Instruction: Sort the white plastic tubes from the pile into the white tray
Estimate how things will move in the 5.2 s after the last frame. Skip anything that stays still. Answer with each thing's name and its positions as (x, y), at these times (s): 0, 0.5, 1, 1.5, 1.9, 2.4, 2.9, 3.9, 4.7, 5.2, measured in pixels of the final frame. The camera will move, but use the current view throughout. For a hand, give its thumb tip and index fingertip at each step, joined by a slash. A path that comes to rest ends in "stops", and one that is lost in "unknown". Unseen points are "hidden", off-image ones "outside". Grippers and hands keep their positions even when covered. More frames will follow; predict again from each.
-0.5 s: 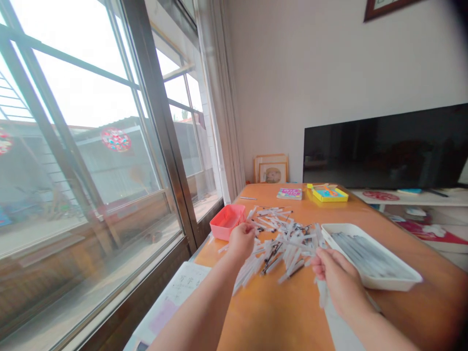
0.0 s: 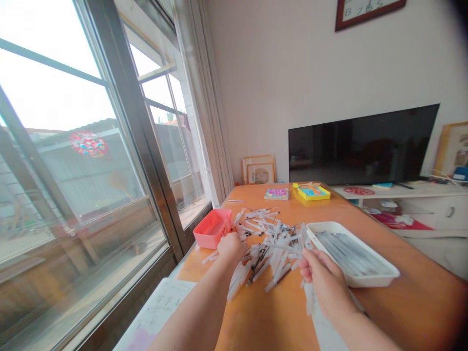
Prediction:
translucent white pen tube: (304, 242) (305, 241) (307, 241) (285, 254) (275, 254) (268, 261) (265, 262) (263, 261) (281, 255) (293, 250)
right hand: (304, 250)/(303, 259) (304, 249)/(303, 260) (301, 249)/(299, 257) (293, 252)/(292, 261) (292, 254)/(290, 262) (282, 264)/(281, 268) (276, 271)/(269, 270) (276, 272)/(269, 270) (297, 252)/(295, 250) (292, 249)/(285, 249)

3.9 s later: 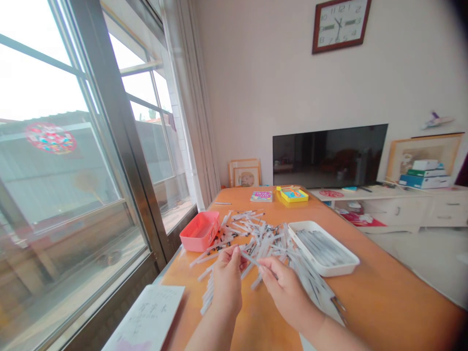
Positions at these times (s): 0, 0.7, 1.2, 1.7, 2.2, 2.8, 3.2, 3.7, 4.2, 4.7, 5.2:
translucent white pen tube: (251, 259) (267, 253) (278, 247) (306, 224) (321, 235) hidden hidden hidden hidden hidden hidden
left hand: (241, 246)/(241, 250) (255, 254)/(251, 260) (272, 262)/(269, 272) (252, 251)/(249, 261) (248, 250)/(246, 261) (246, 249)/(243, 259) (247, 250)/(243, 260) (241, 247)/(240, 256) (233, 245)/(231, 253) (229, 245)/(229, 252) (233, 247)/(231, 254)
right hand: (262, 267)/(256, 267) (281, 248)/(279, 247) (277, 246)/(271, 247) (308, 231)/(306, 228) (328, 235)/(327, 235) (316, 238)/(316, 233) (310, 243)/(311, 233) (311, 242)/(311, 234) (291, 249)/(288, 252) (273, 270)/(261, 267) (274, 269)/(265, 269)

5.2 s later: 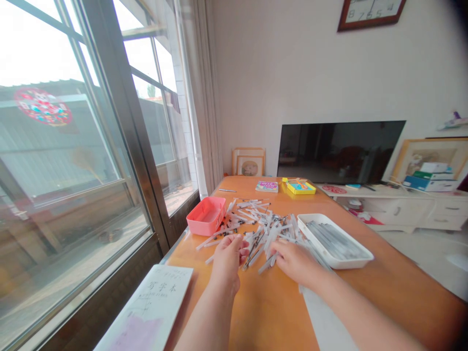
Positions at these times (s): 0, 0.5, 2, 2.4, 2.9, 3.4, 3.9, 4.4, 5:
translucent white pen tube: hidden (261, 255) (250, 249) (253, 248) (269, 252) (276, 253) (276, 253) (278, 251) (246, 240)
thin pen refill: hidden hidden hidden (287, 226) (305, 208) (296, 214) (298, 214) (290, 227) hidden
left hand: (245, 233)/(242, 241) (262, 246)/(261, 252) (255, 241)/(253, 248) (257, 242)/(255, 250) (275, 251)/(272, 261) (279, 257)/(278, 266) (280, 258)/(277, 267) (280, 258)/(277, 267) (252, 236)/(251, 241)
right hand: (283, 257)/(274, 257) (273, 258)/(266, 259) (274, 258)/(274, 262) (290, 227)/(288, 225) (296, 218)/(294, 222) (288, 224)/(288, 222) (290, 222)/(290, 221) (287, 226)/(283, 226) (285, 231)/(280, 231)

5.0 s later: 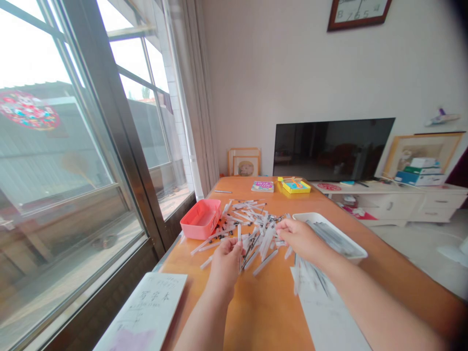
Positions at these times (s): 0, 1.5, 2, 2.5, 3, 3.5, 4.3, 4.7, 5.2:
translucent white pen tube: (240, 244) (237, 239) (263, 247) (266, 247) stops
left hand: (246, 240)/(245, 244) (241, 239)/(242, 244) (268, 254)/(266, 258) (267, 255)/(267, 258) (268, 256)/(267, 259) (268, 258)/(267, 260) (265, 259)/(269, 262) (270, 256)/(267, 265) (271, 257)/(268, 265)
right hand: (279, 233)/(275, 232) (249, 224)/(248, 223) (277, 233)/(277, 231) (278, 239)/(275, 238) (277, 241)/(275, 241) (276, 242)/(273, 242) (273, 235)/(284, 247) (275, 227)/(282, 243) (273, 228)/(281, 244)

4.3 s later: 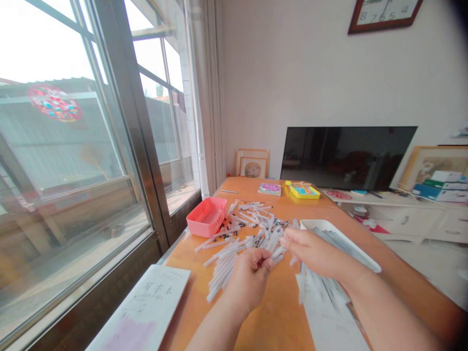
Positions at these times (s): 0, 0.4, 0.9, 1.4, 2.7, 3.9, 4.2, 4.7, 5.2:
translucent white pen tube: (276, 253) (274, 253) (275, 253) (274, 251) (272, 247) (233, 236) (224, 239) (219, 241) (219, 241)
left hand: (271, 262)/(274, 266) (276, 260)/(273, 268) (278, 261)/(274, 269) (275, 259)/(273, 268) (274, 257)/(273, 265) (241, 236)/(237, 242) (230, 234)/(226, 240) (221, 235)/(218, 240) (221, 236)/(219, 241)
right hand: (281, 239)/(291, 251) (284, 230)/(290, 248) (282, 231)/(288, 248) (280, 231)/(290, 249) (278, 230)/(280, 241) (277, 231)/(274, 234) (271, 234)/(269, 236) (247, 234)/(249, 233) unknown

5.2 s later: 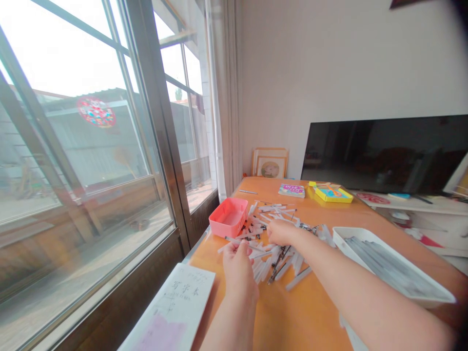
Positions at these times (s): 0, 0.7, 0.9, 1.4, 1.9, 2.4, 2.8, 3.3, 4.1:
translucent white pen tube: (244, 244) (263, 249) (267, 250) (275, 252) (278, 251) (285, 254) (289, 255) stops
left hand: (246, 240)/(244, 244) (260, 238)/(254, 246) (264, 239)/(258, 247) (266, 240)/(260, 248) (274, 243)/(266, 251) (282, 245)/(273, 252) (283, 245)/(275, 253) (281, 245)/(273, 253) (275, 244)/(269, 248)

